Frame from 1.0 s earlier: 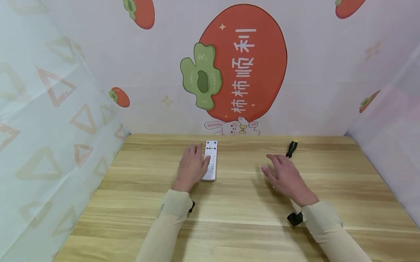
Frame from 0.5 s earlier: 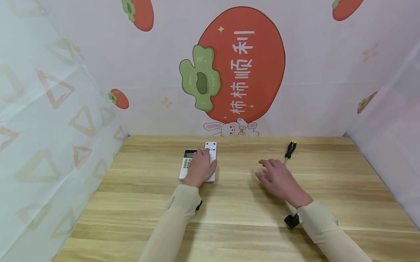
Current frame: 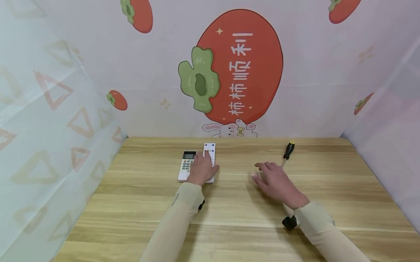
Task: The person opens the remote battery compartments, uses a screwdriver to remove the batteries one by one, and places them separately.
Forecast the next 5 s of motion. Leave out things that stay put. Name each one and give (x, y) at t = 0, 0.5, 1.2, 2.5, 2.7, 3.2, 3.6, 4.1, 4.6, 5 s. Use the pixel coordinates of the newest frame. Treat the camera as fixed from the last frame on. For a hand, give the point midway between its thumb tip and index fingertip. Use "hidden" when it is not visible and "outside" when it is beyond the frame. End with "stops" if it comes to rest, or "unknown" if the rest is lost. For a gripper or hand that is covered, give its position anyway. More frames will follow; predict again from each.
long white remote control: (208, 163) (212, 164) (222, 169) (236, 181) (235, 183) stops
left hand: (209, 159) (211, 161) (221, 167) (230, 179) (230, 180) (231, 181) (228, 178) (221, 169) (215, 165) (215, 165)
right hand: (252, 172) (251, 173) (250, 174) (250, 176) (251, 176) (250, 176) (247, 176) (242, 181) (241, 184) (241, 186)

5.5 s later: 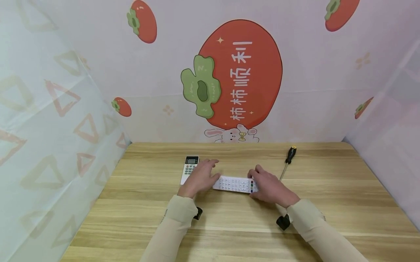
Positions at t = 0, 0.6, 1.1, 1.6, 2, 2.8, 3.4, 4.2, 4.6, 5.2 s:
left hand: (216, 168) (214, 170) (212, 173) (213, 173) (216, 173) (221, 175) (229, 181) (232, 186) (231, 186) (230, 183)
right hand: (247, 189) (254, 186) (249, 186) (245, 189) (245, 187) (248, 185) (254, 184) (260, 183) stops

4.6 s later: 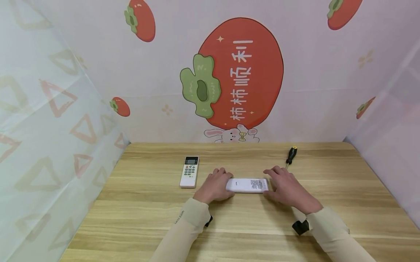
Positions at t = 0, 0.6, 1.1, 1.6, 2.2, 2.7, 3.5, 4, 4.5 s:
long white remote control: (244, 186) (242, 180) (237, 173) (236, 173) (238, 175) (238, 176) (241, 179) stops
white battery cover: (231, 186) (231, 182) (228, 178) (229, 178) (233, 181) (235, 182) (241, 187) stops
left hand: (231, 187) (230, 184) (227, 180) (229, 181) (231, 184) (232, 187) (239, 192) (233, 187) (219, 177)
right hand: (261, 184) (261, 184) (260, 184) (258, 184) (256, 184) (253, 185) (253, 183) (254, 179) (250, 178)

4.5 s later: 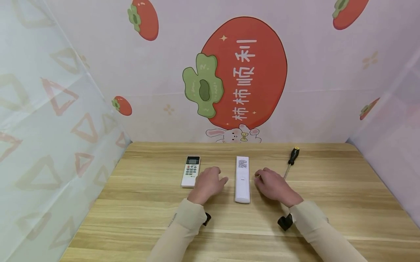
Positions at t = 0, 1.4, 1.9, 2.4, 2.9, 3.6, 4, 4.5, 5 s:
long white remote control: (243, 179) (242, 179) (244, 177) (249, 174) stops
white battery cover: (243, 188) (243, 187) (246, 185) (250, 183) stops
left hand: (221, 177) (217, 179) (218, 178) (221, 179) (224, 180) (234, 179) (245, 182) stops
right hand: (252, 179) (237, 181) (240, 179) (246, 177) (247, 178) (253, 171) (256, 174) (251, 180) (250, 186)

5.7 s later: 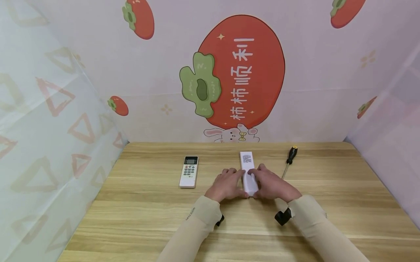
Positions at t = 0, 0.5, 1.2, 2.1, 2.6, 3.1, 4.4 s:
white battery cover: (251, 182) (251, 181) (251, 182) (253, 180) (259, 172) (269, 166) (272, 162)
right hand: (248, 186) (248, 186) (248, 185) (251, 173) (259, 166) (268, 159) (273, 157)

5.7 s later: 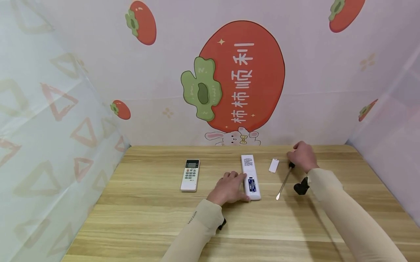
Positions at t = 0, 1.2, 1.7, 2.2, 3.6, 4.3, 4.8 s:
black and yellow screwdriver: (290, 170) (292, 170) (291, 165) (291, 161) (283, 159) stops
right hand: (290, 151) (295, 156) (294, 148) (294, 142) (293, 138) (287, 140) (286, 141)

